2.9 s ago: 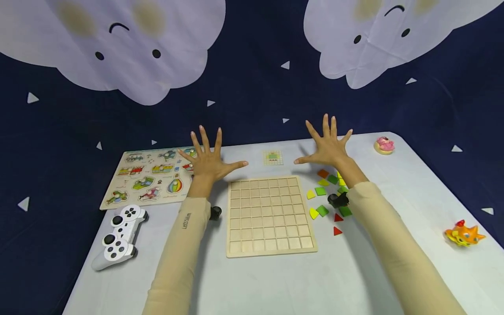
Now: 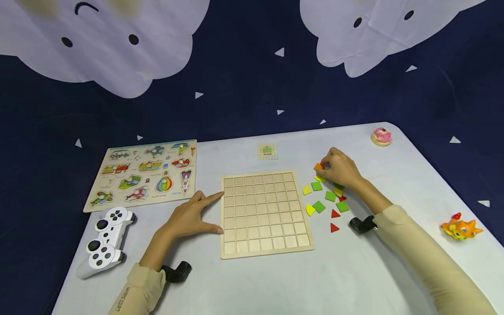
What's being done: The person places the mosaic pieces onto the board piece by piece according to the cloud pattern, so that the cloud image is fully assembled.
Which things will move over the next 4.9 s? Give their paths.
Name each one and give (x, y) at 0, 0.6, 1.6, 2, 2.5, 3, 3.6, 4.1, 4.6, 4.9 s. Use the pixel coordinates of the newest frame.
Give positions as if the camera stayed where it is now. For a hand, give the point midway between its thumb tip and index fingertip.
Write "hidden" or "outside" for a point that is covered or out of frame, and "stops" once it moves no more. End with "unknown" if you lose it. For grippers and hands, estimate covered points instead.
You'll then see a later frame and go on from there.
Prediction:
orange square tile: (318, 167) (299, 173) (262, 187) stops
right hand: (321, 169) (301, 175) (264, 189) (261, 189) (260, 190) (286, 179) (323, 179) stops

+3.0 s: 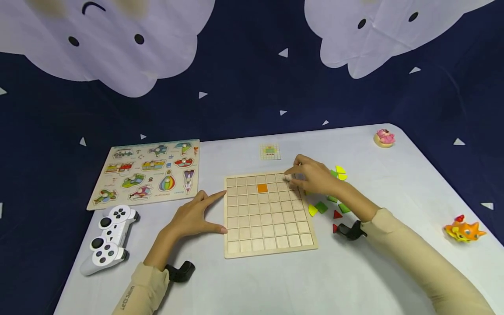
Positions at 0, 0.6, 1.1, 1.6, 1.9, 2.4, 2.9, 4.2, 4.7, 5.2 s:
yellow quarter-circle tile: (322, 179) (322, 179) (322, 179) (322, 181) (322, 181) (321, 181) (303, 181) (251, 188) stops
right hand: (289, 180) (326, 179) (328, 183) (324, 181) (326, 183) (326, 183) (307, 183) (256, 190) (253, 192) (261, 183)

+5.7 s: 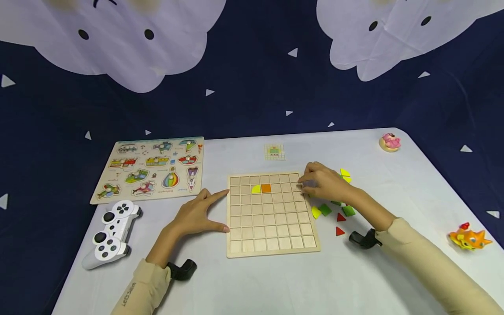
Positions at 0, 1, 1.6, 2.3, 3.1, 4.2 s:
yellow quarter-circle tile: hidden (312, 193) (312, 193) (294, 193) (265, 194) (245, 199)
right hand: (301, 188) (315, 194) (316, 195) (298, 195) (269, 195) (248, 201)

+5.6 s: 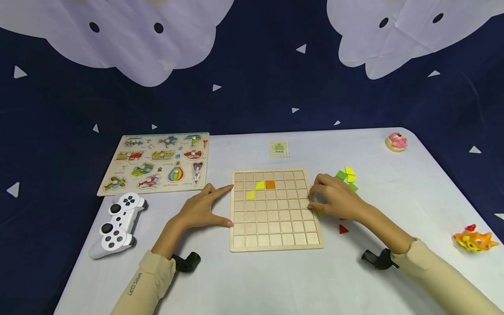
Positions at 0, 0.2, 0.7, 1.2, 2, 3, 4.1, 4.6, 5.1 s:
yellow quarter-circle tile: (320, 212) (320, 212) (319, 209) (318, 207) (320, 207) (295, 199) (251, 204) stops
right hand: (310, 203) (317, 206) (322, 212) (322, 211) (325, 210) (300, 201) (257, 207) stops

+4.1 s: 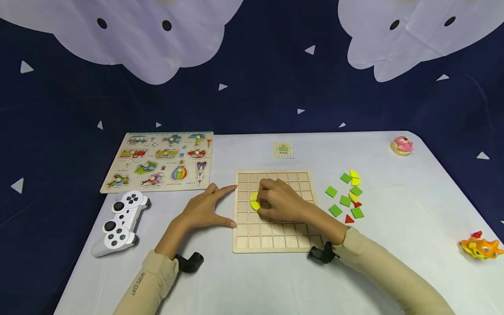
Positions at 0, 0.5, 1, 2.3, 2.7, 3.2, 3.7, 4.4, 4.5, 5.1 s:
yellow quarter-circle tile: (354, 174) (354, 174) (354, 174) (354, 174) (354, 174) (353, 173) (353, 172) (352, 171) (351, 171) (339, 173)
right hand: (261, 208) (258, 208) (257, 206) (353, 168) (360, 174) (357, 175) (357, 175) (354, 174) (354, 174) (340, 175)

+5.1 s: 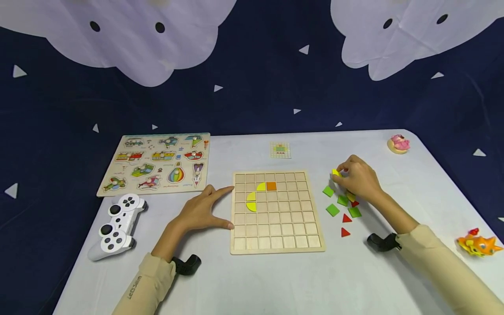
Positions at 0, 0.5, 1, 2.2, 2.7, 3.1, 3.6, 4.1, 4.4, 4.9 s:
yellow quarter-circle tile: (335, 172) (309, 179) (291, 186) (280, 185) stops
right hand: (337, 174) (311, 181) (292, 189) (281, 188) (295, 184) (336, 189) (354, 196) (349, 194) stops

